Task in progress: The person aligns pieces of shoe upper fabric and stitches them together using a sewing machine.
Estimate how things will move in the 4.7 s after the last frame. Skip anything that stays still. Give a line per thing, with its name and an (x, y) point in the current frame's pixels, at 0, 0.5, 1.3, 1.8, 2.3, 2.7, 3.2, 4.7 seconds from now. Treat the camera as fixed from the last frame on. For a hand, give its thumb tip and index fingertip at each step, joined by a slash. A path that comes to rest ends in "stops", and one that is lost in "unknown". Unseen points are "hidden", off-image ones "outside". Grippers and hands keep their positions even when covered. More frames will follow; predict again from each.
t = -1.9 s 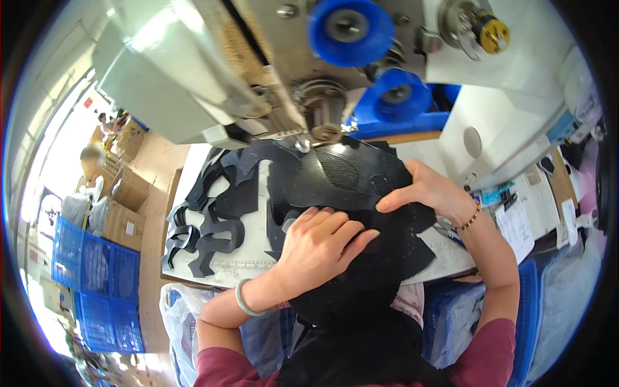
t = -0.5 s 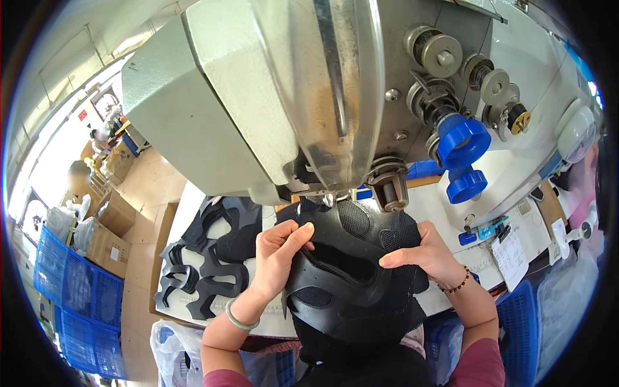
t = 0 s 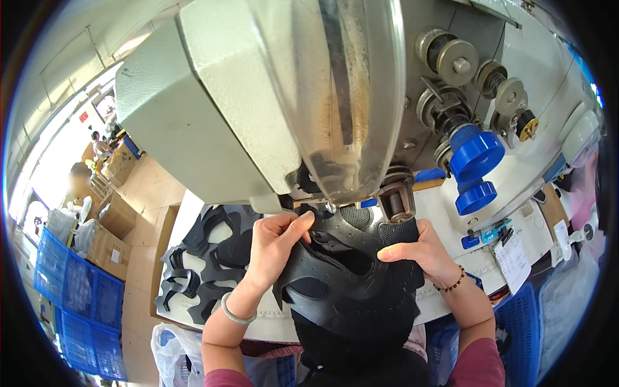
black mesh shoe upper: (348, 263) (346, 259) (337, 253) (334, 245) (335, 247) (338, 244) (336, 248) (337, 242)
left hand: (310, 216)/(305, 239) (331, 261)/(332, 241) (322, 250)/(327, 223) (309, 248)/(327, 224) (314, 245)/(328, 223) (321, 244)/(329, 218) (308, 244)/(320, 222) (326, 240)/(327, 222)
right hand: (381, 256)/(379, 244) (358, 263)/(359, 255) (332, 242)/(330, 233) (341, 239)/(336, 235) (334, 262)/(330, 279) (353, 248)/(344, 272) (362, 237)/(355, 257) (341, 256)/(335, 259)

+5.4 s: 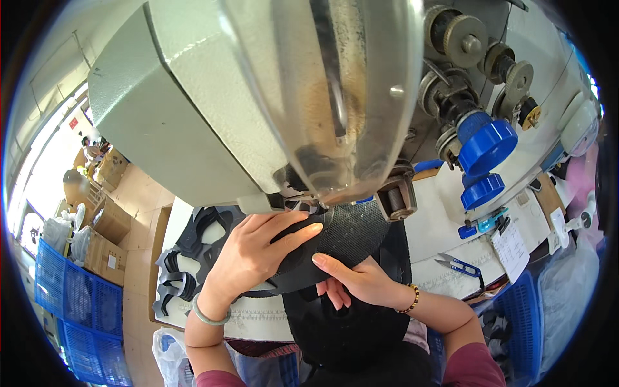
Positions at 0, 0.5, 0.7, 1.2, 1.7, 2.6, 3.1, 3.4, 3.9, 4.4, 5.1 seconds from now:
black mesh shoe upper: (314, 247) (307, 257) (311, 259) (339, 253) (344, 241) (333, 244) (333, 243) (337, 240) (342, 235) (341, 233) (336, 244)
left hand: (288, 249)/(316, 225) (290, 244)/(317, 220) (297, 244)/(321, 219) (317, 254)/(322, 214) (335, 247)/(333, 223) (320, 269)/(337, 256) (318, 262)/(332, 259) (325, 258)/(335, 250) (311, 241)/(329, 233) (336, 245)/(329, 226) (319, 237)/(322, 220)
right hand: (320, 256)/(320, 282) (326, 256)/(326, 282) (320, 270)/(310, 288) (349, 248)/(339, 260) (371, 220)/(357, 222) (393, 229)/(412, 243) (392, 237)/(413, 251) (390, 228)/(418, 239) (387, 207)/(396, 222) (384, 209)/(382, 216) (370, 232)/(374, 247)

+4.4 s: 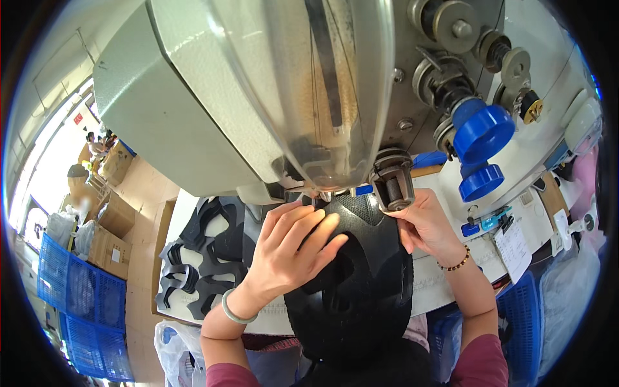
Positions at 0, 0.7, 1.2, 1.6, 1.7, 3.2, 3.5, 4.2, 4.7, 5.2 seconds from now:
black mesh shoe upper: (343, 227) (338, 239) (345, 220) (350, 218) (347, 217) (350, 215) (355, 211) (356, 209) (395, 224) (395, 212)
left hand: (338, 240)/(331, 220) (322, 231)/(325, 214) (348, 281)/(354, 246) (332, 252)/(349, 236) (331, 253)/(347, 238) (320, 231)/(338, 214) (339, 224)/(338, 211) (331, 221)/(336, 211) (327, 218)/(329, 209) (299, 209)/(302, 203)
right hand: (387, 204)/(385, 212) (372, 227)/(376, 242) (367, 219)/(370, 244) (366, 240)/(361, 244) (366, 238)/(360, 242) (384, 185)/(374, 179) (397, 180)/(378, 186) (397, 203)/(388, 212) (382, 242)/(365, 223) (365, 229)/(350, 222)

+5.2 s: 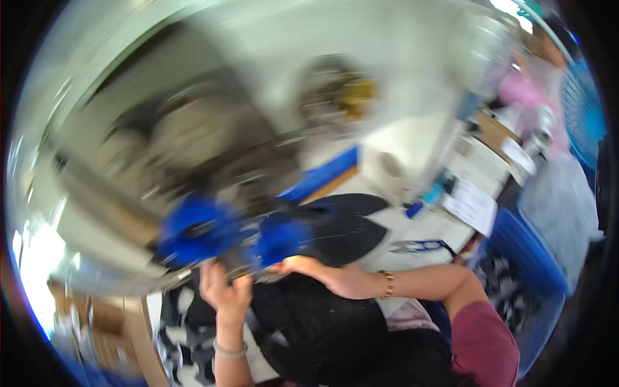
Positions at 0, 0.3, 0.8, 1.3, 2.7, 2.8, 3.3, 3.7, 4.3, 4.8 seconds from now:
black mesh shoe upper: (319, 234) (298, 229) (294, 224) (256, 224) (334, 325) (326, 334) (263, 363) hidden hidden hidden
black mesh shoe upper: (314, 324) (314, 324) (314, 324) (314, 324) (314, 324) (314, 324) (314, 324) (314, 324) (314, 324) (319, 307)
stack of black shoe uppers: (316, 331) (316, 331) (316, 331) (316, 331) (316, 331) (316, 331) (316, 331) (316, 331) (317, 312) (325, 314)
left hand: (232, 264)/(233, 258) (223, 262)/(221, 254) (212, 258)/(213, 255) (161, 227)/(166, 219) (308, 362)/(305, 349) (297, 367)/(295, 355) (226, 380)/(213, 360) (147, 274)/(150, 273) (220, 315)/(213, 301) (286, 335)/(255, 323)
right hand: (292, 263)/(278, 261) (292, 261)/(281, 255) (287, 261)/(279, 259) (288, 218)/(287, 244) (361, 294)/(351, 293) (353, 303)/(346, 301) (306, 341)/(299, 317) (324, 319)/(320, 302) (371, 272)/(366, 249) (344, 294)/(350, 255)

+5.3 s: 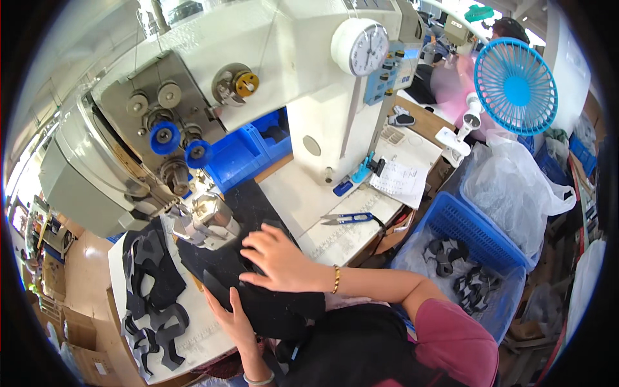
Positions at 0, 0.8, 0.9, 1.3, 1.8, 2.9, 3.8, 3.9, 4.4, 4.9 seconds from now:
black mesh shoe upper: (253, 271) (178, 280) (189, 287) (152, 272) (156, 258) (180, 234) (165, 229) (164, 231) (162, 223) (168, 218)
stack of black shoe uppers: (261, 285) (234, 299) stops
left hand: (231, 290)/(205, 284) (191, 296)/(185, 286) (189, 300)/(206, 286) (193, 291)/(193, 273) (213, 273)/(218, 238) (213, 252)/(216, 228) (222, 270)/(225, 252) (221, 270)/(224, 252) (211, 257)/(216, 241) (206, 250)/(209, 230)
right hand: (248, 277)/(245, 251) (215, 266)/(223, 264) (217, 267)/(224, 264) (205, 253)/(211, 254) (238, 212)/(243, 220) (239, 208)/(235, 211) (248, 219)/(232, 221) (249, 220)/(231, 222) (240, 207)/(221, 206) (237, 207)/(221, 202)

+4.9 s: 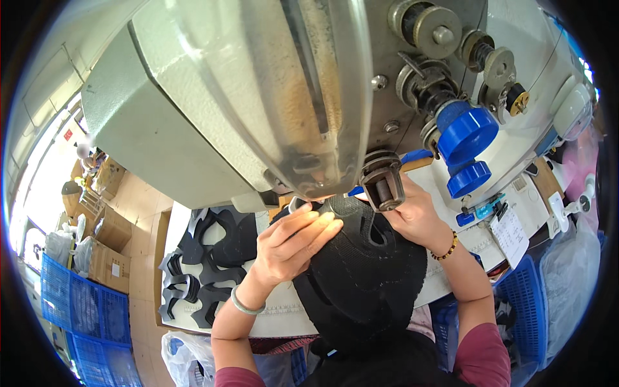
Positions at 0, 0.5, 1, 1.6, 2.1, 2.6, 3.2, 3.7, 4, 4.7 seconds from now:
black mesh shoe upper: (360, 252) (349, 242) (351, 236) (350, 221) (341, 223) (341, 226) (339, 228) (338, 229) (343, 216) (339, 216)
left hand: (317, 240)/(336, 223) (287, 254)/(311, 243) (338, 240)/(334, 215) (336, 234)/(334, 216) (304, 224)/(311, 207) (293, 215)/(303, 202) (297, 215)/(305, 199) (339, 290)/(324, 254) (310, 243)/(320, 216) (320, 245)/(328, 215)
right hand: (374, 205)/(361, 195) (377, 205)/(359, 195) (383, 203)/(369, 194) (384, 215)/(367, 206) (370, 242)/(353, 229) (365, 235)/(361, 223) (340, 283)/(354, 226) (355, 256)/(347, 224) (371, 211)/(354, 189) (389, 209)/(354, 192)

